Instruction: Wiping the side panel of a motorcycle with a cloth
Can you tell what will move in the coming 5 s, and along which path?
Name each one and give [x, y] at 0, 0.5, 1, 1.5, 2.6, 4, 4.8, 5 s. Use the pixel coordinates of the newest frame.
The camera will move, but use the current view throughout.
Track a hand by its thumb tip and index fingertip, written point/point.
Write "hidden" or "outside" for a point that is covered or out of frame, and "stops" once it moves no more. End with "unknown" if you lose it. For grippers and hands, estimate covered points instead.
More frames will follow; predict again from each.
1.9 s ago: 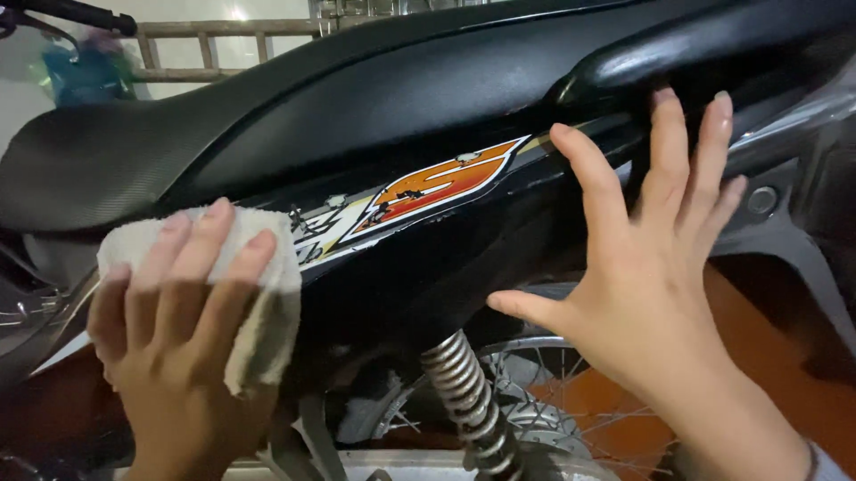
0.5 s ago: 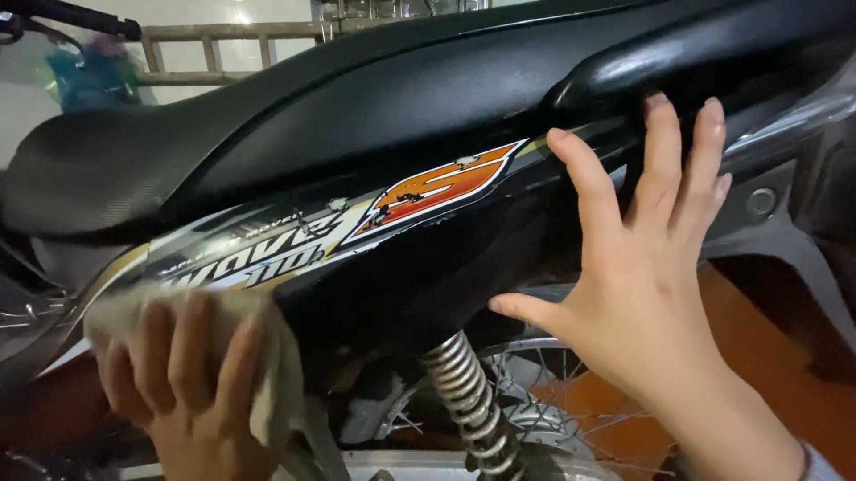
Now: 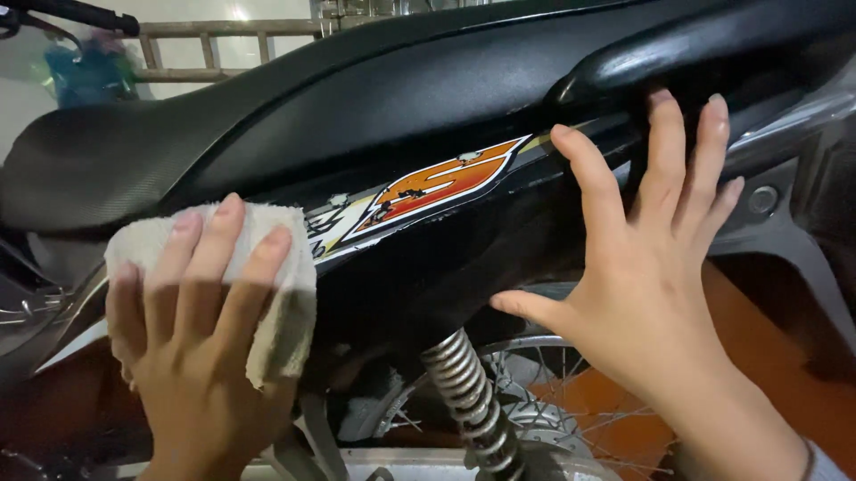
off-white cleaning cloth: [217, 285] [195, 362] [204, 327] [268, 280] [223, 294] [215, 310] [278, 280] [220, 355]
left hand: [290, 317]/[279, 258] [285, 392]/[257, 318] [275, 348]/[268, 284] [352, 321]/[338, 250] [301, 328]/[284, 268] [287, 330]/[285, 286] [356, 318]/[347, 233] [313, 363]/[291, 334]
right hand: [497, 311]/[557, 138] [498, 307]/[562, 140] [502, 308]/[560, 136] [503, 307]/[562, 138] [501, 305]/[558, 138] [510, 297]/[560, 142] stops

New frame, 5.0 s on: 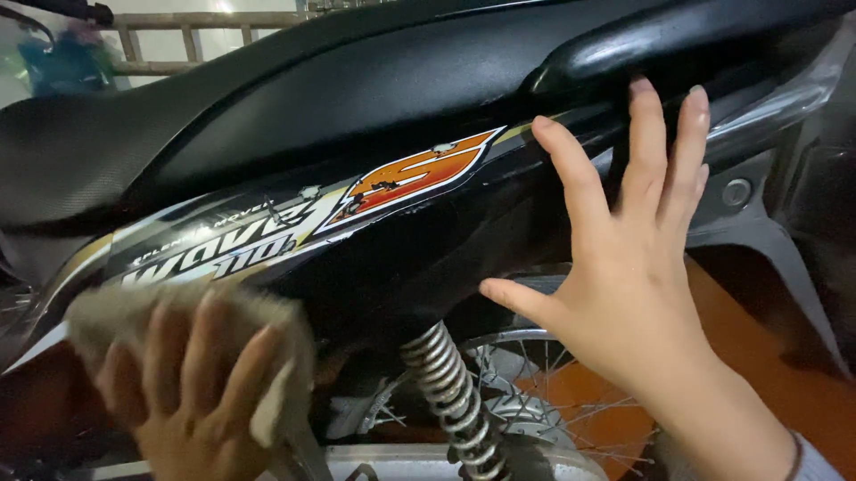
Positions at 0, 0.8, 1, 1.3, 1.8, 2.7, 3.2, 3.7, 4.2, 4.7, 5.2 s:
off-white cleaning cloth: [195, 355] [178, 341] [178, 338] [173, 349] [236, 280] [196, 289] [180, 351] [194, 284] [235, 261] [247, 266] [208, 291]
left hand: [292, 362]/[269, 332] [267, 348]/[239, 300] [252, 351]/[231, 302] [257, 347]/[225, 308] [317, 307]/[298, 253] [274, 325]/[256, 271] [268, 353]/[234, 312] [269, 302]/[249, 244] [314, 306]/[295, 218] [328, 316]/[304, 233] [287, 338]/[267, 266]

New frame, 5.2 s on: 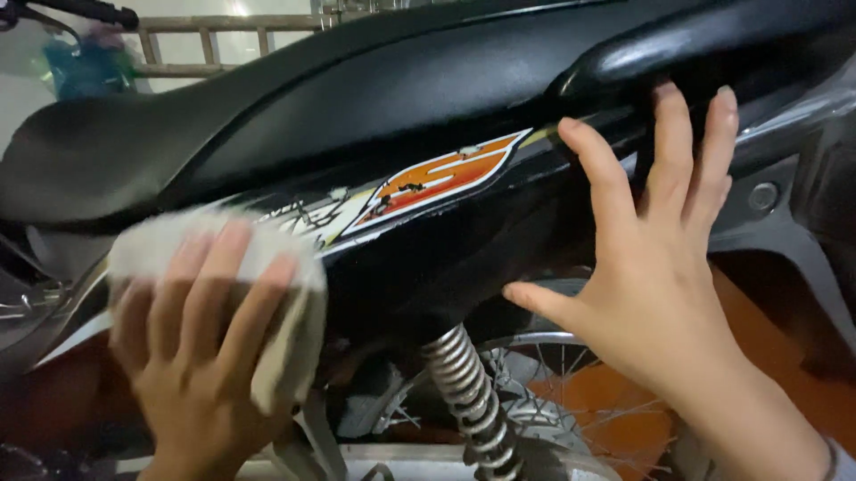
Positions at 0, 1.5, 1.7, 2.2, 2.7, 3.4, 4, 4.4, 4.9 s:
off-white cleaning cloth: [222, 297] [240, 282] [201, 375] [207, 352] [208, 279] [210, 314] [192, 316] [209, 359] [204, 378]
left hand: [300, 345]/[280, 272] [316, 318]/[302, 253] [298, 366]/[273, 332] [287, 358]/[268, 314] [284, 319]/[267, 255] [289, 331]/[268, 280] [272, 314]/[244, 264] [298, 369]/[277, 315] [285, 393]/[268, 345]

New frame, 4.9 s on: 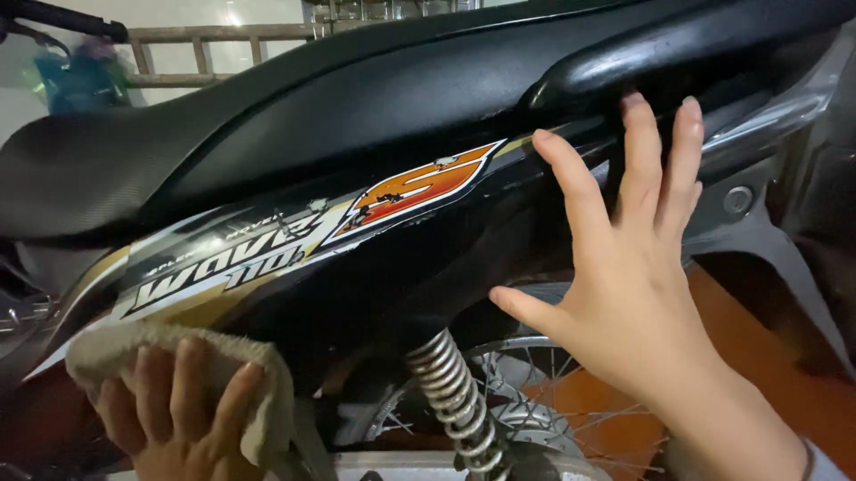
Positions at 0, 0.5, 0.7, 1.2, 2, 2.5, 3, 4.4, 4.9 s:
off-white cleaning cloth: [187, 387] [179, 388] [189, 311] [207, 317] [263, 293] [244, 342] [450, 197] [637, 211] [668, 202]
left hand: [272, 401]/[254, 353] [265, 397]/[237, 345] [248, 352]/[238, 283] [292, 337]/[278, 284] [342, 331]/[338, 270] [333, 351]/[321, 304] [504, 281]/[457, 145] [236, 276]/[182, 203] [233, 275]/[179, 204]
right hand: [497, 296]/[535, 146] [499, 295]/[538, 147] [499, 293]/[535, 146] [500, 291]/[533, 148] [506, 288]/[536, 147] [517, 257]/[557, 151] [517, 121]/[447, 148] [566, 224]/[652, 159] [590, 231]/[695, 140]

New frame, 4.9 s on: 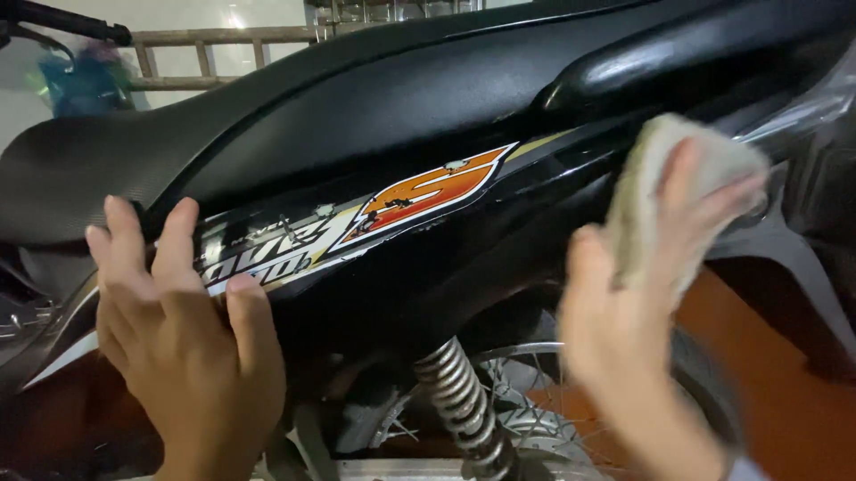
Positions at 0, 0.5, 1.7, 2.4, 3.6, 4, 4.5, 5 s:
off-white cleaning cloth: [682, 204] [661, 206] [690, 160] [499, 234] [526, 250] [629, 219] [624, 246] [642, 238]
left hand: [237, 283]/[182, 212] [238, 282]/[182, 213] [231, 278]/[192, 217] [236, 282]/[212, 224] [238, 280]/[212, 224] [238, 281]/[213, 224] stops
right hand: [601, 234]/[710, 140] [575, 234]/[672, 147] [399, 324]/[447, 240] [437, 301]/[444, 220] [476, 313]/[529, 216] [523, 269]/[601, 174] [530, 261]/[645, 193] [549, 255]/[659, 183]

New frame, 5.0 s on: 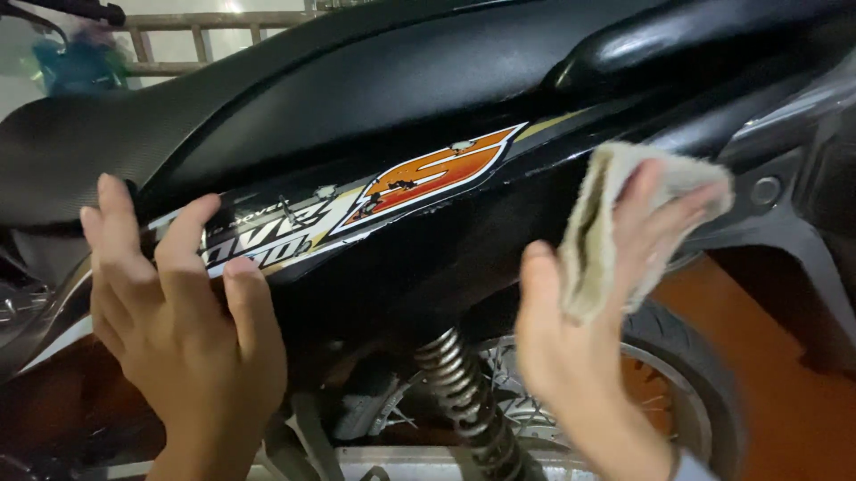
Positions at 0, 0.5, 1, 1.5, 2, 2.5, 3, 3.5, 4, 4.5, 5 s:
off-white cleaning cloth: [639, 223] [702, 185] [746, 161] [737, 171] [741, 159] [680, 200] [668, 211] [642, 224] [717, 184] [613, 182] [663, 159]
right hand: [545, 240]/[658, 166] [611, 201]/[686, 143] [644, 186]/[639, 176] [639, 180]/[740, 130] [648, 175]/[760, 99] [596, 206]/[716, 125] [583, 219]/[707, 153] [550, 242]/[675, 165] [626, 198]/[737, 147] [500, 249]/[560, 153] [553, 193]/[609, 118]

